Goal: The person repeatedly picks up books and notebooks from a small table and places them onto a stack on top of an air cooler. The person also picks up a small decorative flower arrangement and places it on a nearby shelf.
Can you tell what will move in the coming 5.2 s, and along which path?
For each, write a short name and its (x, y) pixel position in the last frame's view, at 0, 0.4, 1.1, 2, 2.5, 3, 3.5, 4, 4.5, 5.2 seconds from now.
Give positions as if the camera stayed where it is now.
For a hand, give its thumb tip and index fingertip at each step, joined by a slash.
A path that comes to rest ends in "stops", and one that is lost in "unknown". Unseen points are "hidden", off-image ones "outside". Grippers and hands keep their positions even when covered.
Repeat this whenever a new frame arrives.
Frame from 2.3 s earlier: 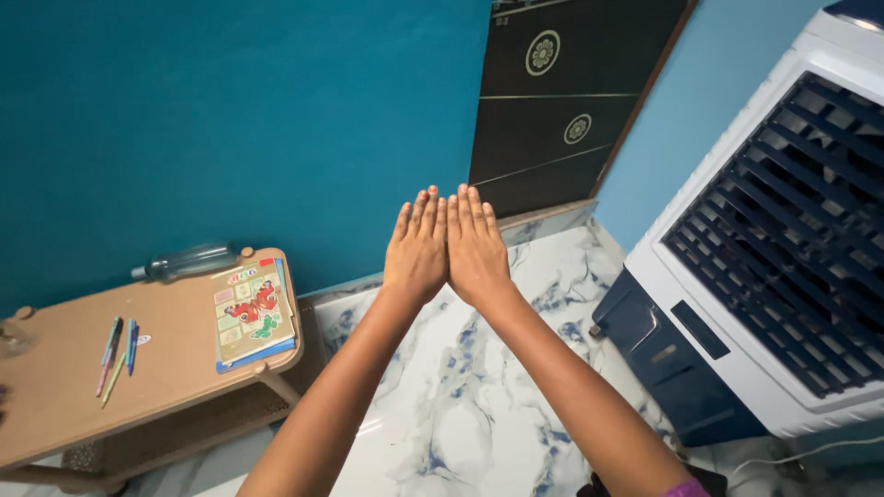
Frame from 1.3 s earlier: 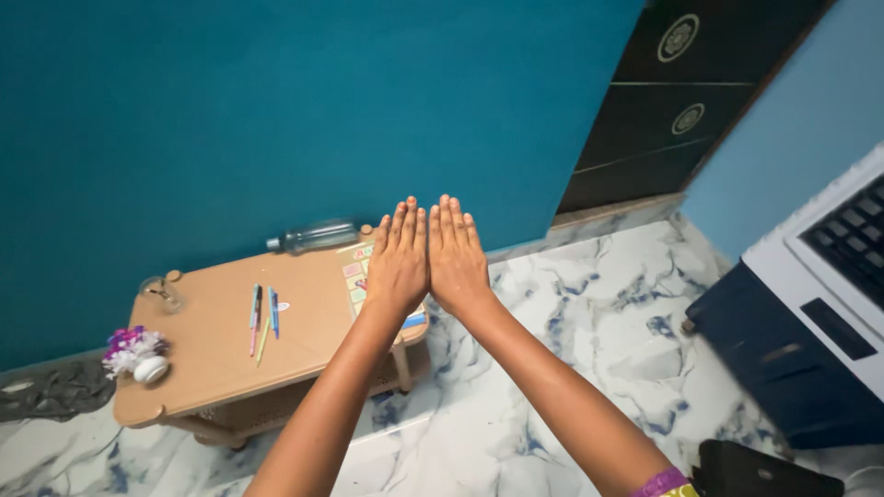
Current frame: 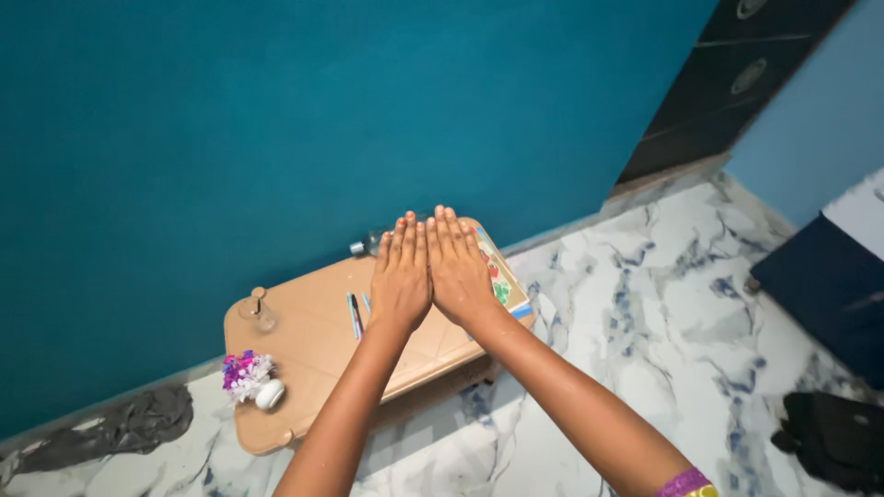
butterfly cover notebook: (497, 280) (497, 280) (497, 280) (493, 283) (489, 281) (481, 232) (535, 208) (723, 241) outside outside
left hand: (423, 260)/(420, 220) (455, 285)/(451, 249) (445, 311)/(439, 301) (464, 299)/(460, 295) (466, 312)/(454, 295) (458, 274)/(438, 256) (508, 247)/(482, 223) (659, 263)/(624, 235) (800, 282)/(758, 254) (869, 251)/(820, 219)
right hand: (434, 255)/(433, 214) (462, 284)/(464, 247) (478, 322)/(482, 295) (480, 331)/(484, 309) (484, 339)/(486, 313) (484, 290)/(488, 262) (539, 263)/(546, 228) (676, 290)/(703, 246) (831, 297)/(855, 259) outside

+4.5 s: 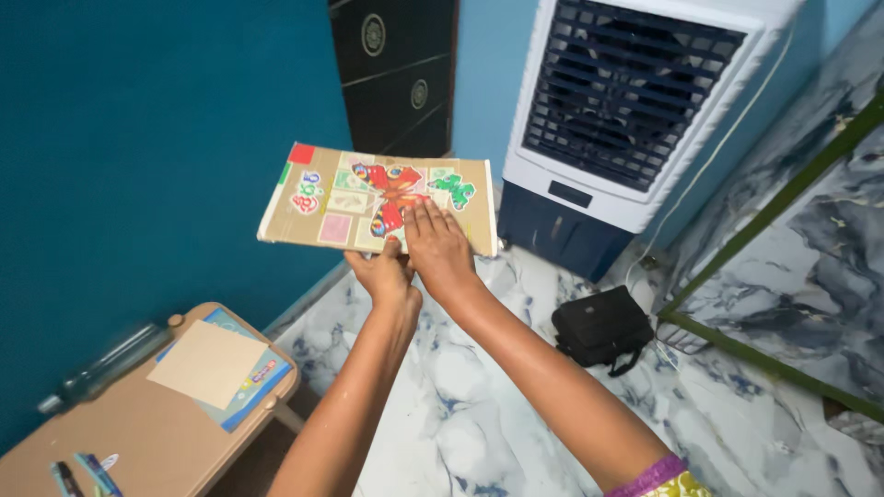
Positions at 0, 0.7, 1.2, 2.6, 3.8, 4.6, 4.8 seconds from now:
butterfly cover notebook: (378, 200) (419, 155) (464, 123) outside outside outside outside
left hand: (396, 239)/(364, 229) (431, 196)/(396, 184) (470, 164)/(439, 155) (556, 46)/(529, 41) outside outside outside
right hand: (417, 241)/(412, 207) (449, 197)/(447, 164) (490, 167)/(487, 139) (575, 43)/(577, 16) outside outside outside

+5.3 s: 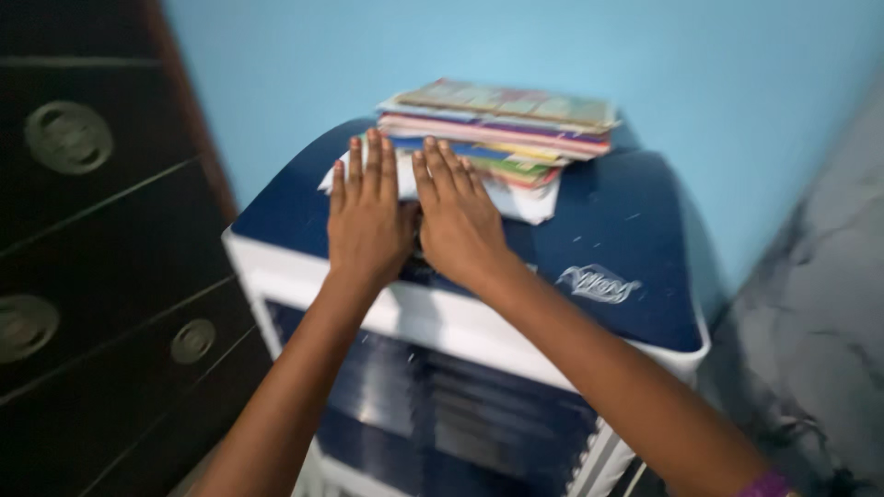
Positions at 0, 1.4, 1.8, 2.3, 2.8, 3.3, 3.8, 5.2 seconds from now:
left hand: (413, 205)/(382, 147) outside outside outside outside outside outside outside
right hand: (425, 215)/(420, 156) outside outside outside outside outside outside outside

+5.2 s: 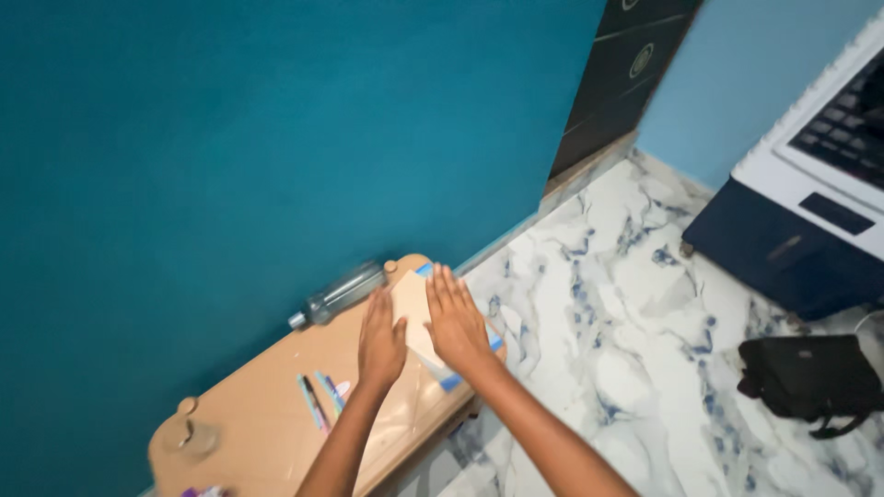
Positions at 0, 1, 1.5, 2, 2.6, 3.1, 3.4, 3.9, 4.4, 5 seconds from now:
plain beige booklet: (416, 315) (434, 321) (429, 310) (431, 260) (489, 222) (611, 210) (701, 213) (811, 216) (857, 161) outside
left hand: (402, 319)/(385, 291) (408, 334)/(410, 335) (418, 335)/(406, 324) (425, 294)/(406, 280) (476, 264)/(457, 247) (589, 256)/(566, 233) (679, 256)/(654, 231) (791, 266)/(755, 238) (823, 211)/(793, 188) outside/(872, 143)
right hand: (425, 323)/(431, 277) (442, 381)/(446, 349) (452, 362)/(448, 328) (463, 310)/(458, 273) (509, 283)/(510, 241) (627, 278)/(641, 234) (722, 281)/(739, 236) (837, 287)/(859, 241) (871, 237)/outside outside

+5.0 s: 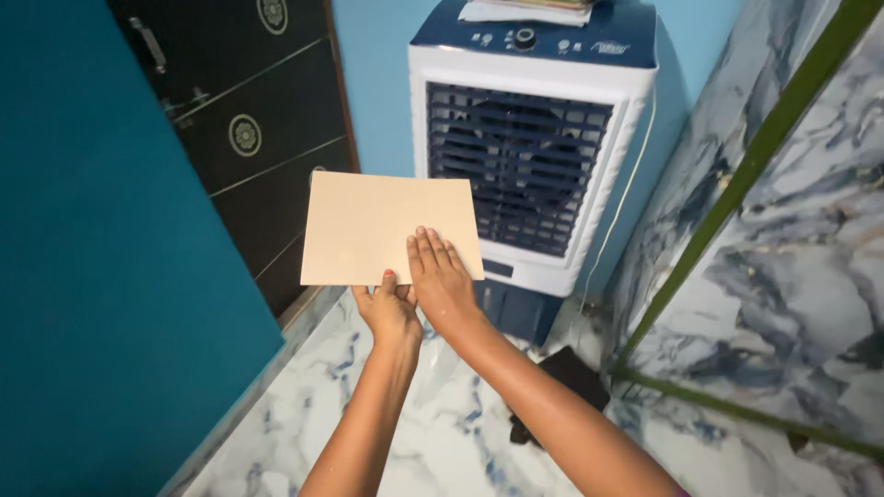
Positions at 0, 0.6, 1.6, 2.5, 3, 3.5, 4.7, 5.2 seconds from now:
plain beige booklet: (391, 229) (435, 181) (443, 108) outside outside outside hidden hidden
left hand: (388, 271)/(365, 259) (435, 218)/(412, 209) (441, 142)/(420, 136) (511, 1)/outside outside (535, 21)/outside (447, 135)/(429, 101) (396, 188)/(375, 154)
right hand: (418, 274)/(414, 236) (464, 216)/(458, 184) (469, 134)/(465, 106) (535, 10)/outside outside (554, 5)/outside (455, 129)/(452, 98) (408, 182)/(405, 144)

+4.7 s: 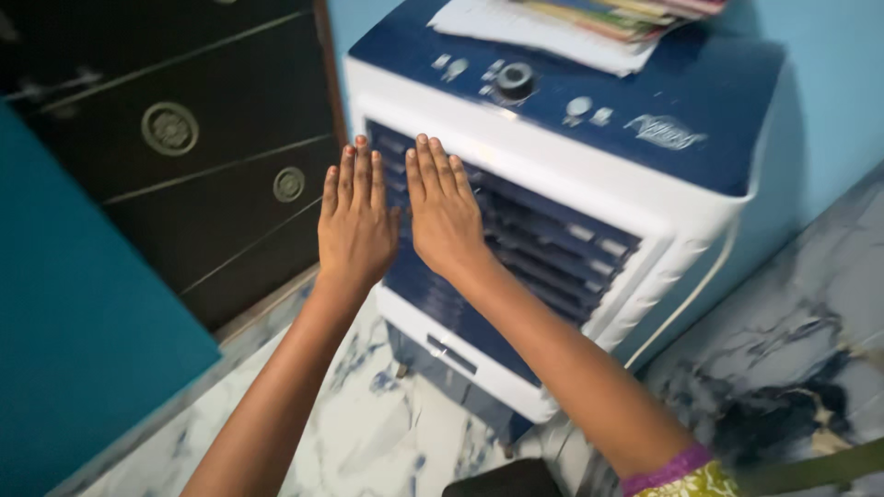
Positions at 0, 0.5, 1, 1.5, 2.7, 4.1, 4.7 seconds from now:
left hand: (398, 209)/(372, 153) (290, 286)/(258, 233) (265, 343)/(228, 288) (224, 414)/(179, 354) outside outside outside
right hand: (412, 203)/(414, 152) (316, 277)/(315, 220) (278, 336)/(276, 273) (232, 406)/(225, 343) outside outside outside

